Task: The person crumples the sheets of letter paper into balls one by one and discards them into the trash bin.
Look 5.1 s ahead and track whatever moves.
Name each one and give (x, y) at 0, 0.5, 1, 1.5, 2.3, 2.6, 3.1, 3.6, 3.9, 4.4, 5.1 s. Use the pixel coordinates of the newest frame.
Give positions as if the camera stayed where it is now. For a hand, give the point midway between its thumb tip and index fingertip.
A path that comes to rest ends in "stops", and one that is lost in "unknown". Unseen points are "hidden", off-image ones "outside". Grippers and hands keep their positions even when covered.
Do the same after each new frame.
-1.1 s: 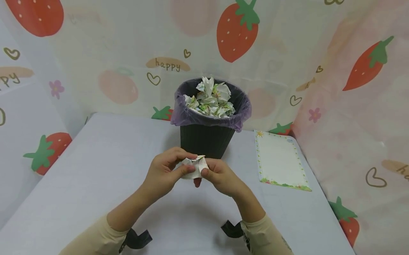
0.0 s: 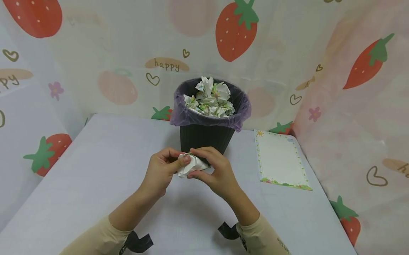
crumpled white paper ball: (193, 165) (197, 161) (197, 161) (199, 156) (205, 153) (205, 152) (206, 152) (207, 151) (209, 150) (223, 141) (233, 91)
left hand: (187, 157) (192, 162) (189, 159) (191, 155) (176, 131) (174, 116) (180, 97) (185, 90) (186, 96) stops
right hand: (189, 161) (194, 160) (195, 163) (200, 159) (206, 154) (206, 154) (207, 153) (209, 152) (211, 150) (225, 142) (235, 93)

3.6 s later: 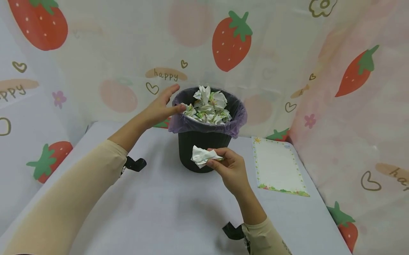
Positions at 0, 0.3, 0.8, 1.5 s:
crumpled white paper ball: (204, 157) (206, 156) (219, 146) (228, 98)
right hand: (206, 157) (208, 155) (221, 147) (230, 101)

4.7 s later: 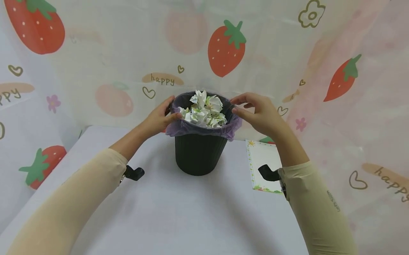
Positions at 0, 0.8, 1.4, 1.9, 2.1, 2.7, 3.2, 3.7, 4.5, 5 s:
letter paper sheet with colorful border: (265, 161) (265, 161) (265, 161) (265, 161) (265, 161) (265, 161) (268, 164) (258, 170) (249, 178) (246, 187)
left hand: (177, 106) (173, 117) (207, 147) (228, 165) (232, 172) (240, 175) (238, 175) (237, 177) (231, 187) (226, 195)
right hand: (228, 109) (243, 131) (252, 147) (262, 154) (265, 158) (269, 172) (268, 179) (259, 186) (251, 195) (258, 173)

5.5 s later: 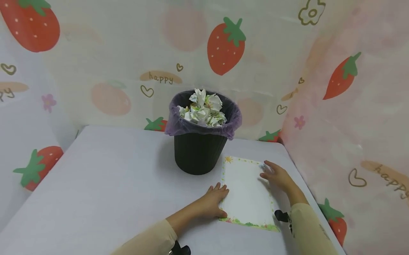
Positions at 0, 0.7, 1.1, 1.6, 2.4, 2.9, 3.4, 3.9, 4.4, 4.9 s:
letter paper sheet with colorful border: (248, 192) (248, 192) (247, 190) (247, 188) (253, 185) (260, 181) (255, 163) (235, 155) (221, 154) (210, 158)
right hand: (256, 164) (254, 167) (259, 163) (261, 168) (273, 169) (281, 168) (277, 160) (260, 150) (244, 144) (226, 141)

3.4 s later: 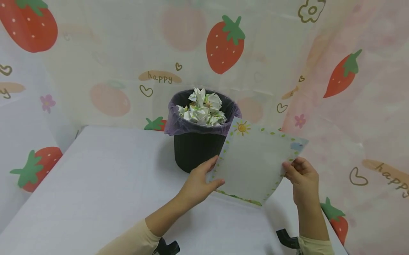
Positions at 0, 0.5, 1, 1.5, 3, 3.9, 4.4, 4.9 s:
letter paper sheet with colorful border: (255, 163) (235, 154) (221, 153) (209, 158) (195, 162) (199, 164) (198, 166) (196, 165)
left hand: (217, 165) (198, 156) (192, 154) (188, 150) (185, 150) (193, 156) (186, 157) (183, 153)
right hand: (277, 159) (260, 149) (244, 144) (225, 140) (197, 161) (198, 165) (199, 164) (201, 171)

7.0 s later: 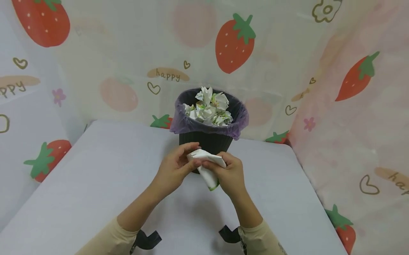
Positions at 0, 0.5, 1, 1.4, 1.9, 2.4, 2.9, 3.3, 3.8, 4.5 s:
left hand: (200, 155) (197, 155) (194, 153) (202, 159) (206, 162) (196, 157) (198, 156) (207, 167) (204, 162) (193, 150)
right hand: (204, 162) (201, 159) (193, 170) (200, 159) (203, 155) (191, 174) (199, 164) (203, 157) (201, 157) (205, 166)

